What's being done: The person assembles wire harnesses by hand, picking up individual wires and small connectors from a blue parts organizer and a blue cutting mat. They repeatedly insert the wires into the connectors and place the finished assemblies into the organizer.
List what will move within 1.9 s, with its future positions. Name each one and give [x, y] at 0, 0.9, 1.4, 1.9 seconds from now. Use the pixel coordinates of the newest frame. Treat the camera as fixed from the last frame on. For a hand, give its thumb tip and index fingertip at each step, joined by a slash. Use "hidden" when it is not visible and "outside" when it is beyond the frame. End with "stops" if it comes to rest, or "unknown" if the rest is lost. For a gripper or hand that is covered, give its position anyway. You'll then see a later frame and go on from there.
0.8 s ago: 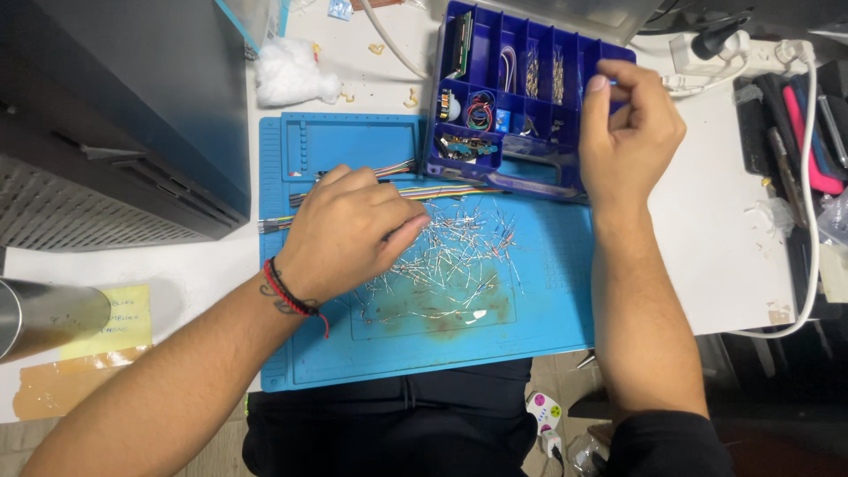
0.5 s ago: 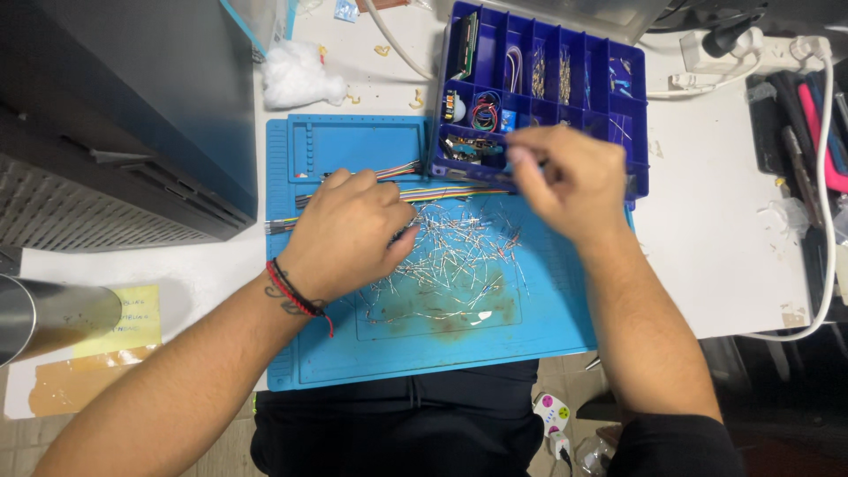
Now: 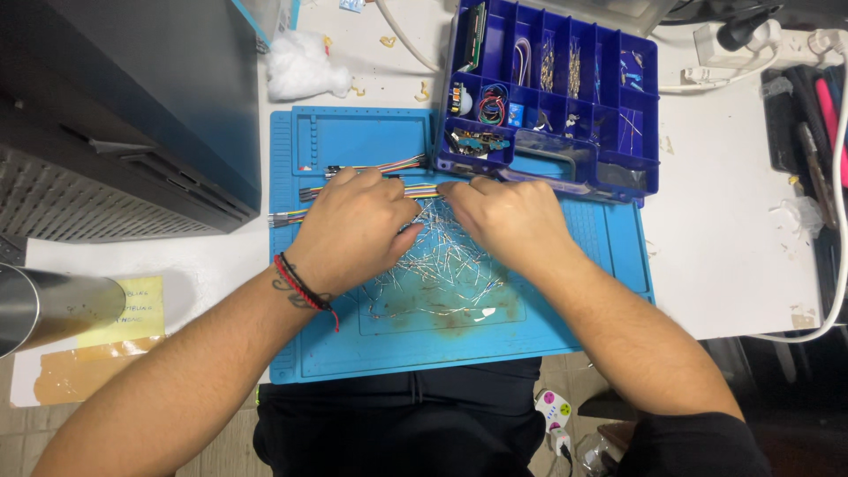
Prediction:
left hand: [413, 229]/[408, 215] [430, 209]/[432, 204] [435, 210]/[441, 205] [435, 214]/[442, 203]

